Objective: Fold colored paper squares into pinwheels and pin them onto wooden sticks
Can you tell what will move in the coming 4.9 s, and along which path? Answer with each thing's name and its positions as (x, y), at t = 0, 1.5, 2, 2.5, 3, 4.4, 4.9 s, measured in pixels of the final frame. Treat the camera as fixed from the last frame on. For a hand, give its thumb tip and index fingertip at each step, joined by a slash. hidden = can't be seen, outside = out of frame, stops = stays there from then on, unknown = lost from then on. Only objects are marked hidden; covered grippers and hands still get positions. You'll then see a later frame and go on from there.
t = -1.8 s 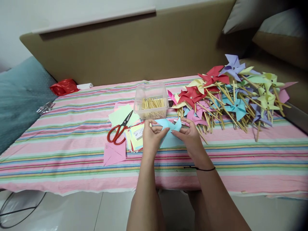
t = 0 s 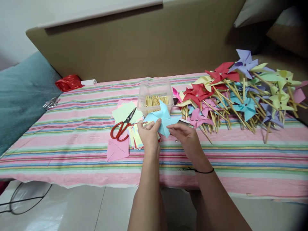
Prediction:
light blue paper pinwheel: (163, 119) (177, 122) (178, 122) (177, 122) (178, 123) (163, 119) (165, 120)
left hand: (161, 118)/(147, 122) (177, 121)/(160, 119) (178, 121)/(163, 120) (179, 122)/(163, 119) (178, 122)/(162, 118) (162, 119)/(146, 117) (164, 121)/(149, 118)
right hand: (169, 130)/(167, 127) (178, 123)/(195, 116) (178, 124)/(194, 117) (178, 123)/(193, 117) (178, 124)/(193, 117) (176, 130)/(177, 131) (184, 122)/(184, 122)

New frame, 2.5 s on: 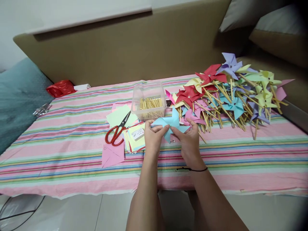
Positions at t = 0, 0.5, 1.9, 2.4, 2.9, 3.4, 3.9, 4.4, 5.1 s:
light blue paper pinwheel: (171, 124) (171, 125) (156, 122) (159, 123) (165, 124) (166, 123) (168, 125) (170, 125) (170, 129)
small metal thumbtack: hidden hidden hidden (174, 127) (166, 127) (167, 127) (168, 128) hidden hidden
left hand: (172, 124)/(156, 122) (171, 125)/(156, 121) (155, 123)/(140, 121) (158, 124)/(143, 122) (166, 126)/(151, 121) (167, 126)/(151, 120) (169, 127)/(154, 119) (171, 128)/(159, 118) (170, 127)/(160, 119)
right hand: (171, 125)/(186, 118) (171, 126)/(186, 119) (170, 133)/(171, 133) (177, 125)/(177, 124) (168, 129)/(167, 130) (170, 127)/(169, 128) (170, 128)/(170, 129) (172, 128)/(174, 127) (171, 129)/(185, 111)

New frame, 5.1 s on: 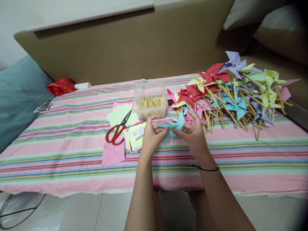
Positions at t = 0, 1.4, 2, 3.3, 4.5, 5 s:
light blue paper pinwheel: (172, 128) (113, 128) (109, 137) (151, 125) (148, 127) (153, 129)
wooden stick: hidden hidden hidden (170, 126) (163, 129) (166, 130)
left hand: (172, 127)/(161, 119) (111, 126)/(114, 125) (104, 132)/(100, 129) (147, 120)/(145, 115) (152, 125)/(143, 115) (153, 126)/(144, 118)
right hand: (173, 129)/(186, 111) (148, 102)/(148, 101) (140, 109)/(143, 109) (165, 126)/(163, 122) (169, 134)/(167, 135) (170, 134)/(168, 133)

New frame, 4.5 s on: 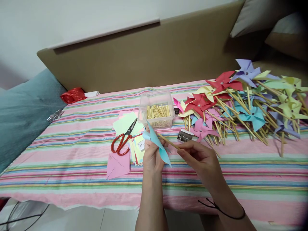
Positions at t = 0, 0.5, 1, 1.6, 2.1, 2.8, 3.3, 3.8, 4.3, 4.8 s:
light blue paper pinwheel: (155, 141) (160, 143) (165, 140) (158, 142) (154, 145) (163, 129) (160, 132) (156, 133) (162, 129) (165, 127)
wooden stick: (171, 143) (175, 144) (176, 144) (172, 146) (168, 149) (169, 145) (170, 146) (170, 146) (173, 142) (176, 143)
small metal thumbtack: hidden hidden hidden hidden hidden hidden (160, 131) (162, 129) (163, 127) (165, 126)
left hand: (160, 138)/(150, 126) (161, 140)/(151, 130) (164, 139)/(154, 127) (165, 138)/(156, 127) (160, 137)/(155, 129) (160, 130)/(150, 130) (163, 133)/(161, 133) (161, 132)/(156, 137) (158, 129)/(157, 129) (166, 132)/(163, 131)
right hand: (178, 150)/(176, 150) (180, 150)/(178, 148) (181, 150)/(177, 147) (180, 153)/(176, 152) (177, 155)/(174, 155) (170, 152)/(167, 153) (171, 152)/(171, 158) (171, 153)/(171, 157) (175, 148)/(174, 153) (175, 148)/(174, 151)

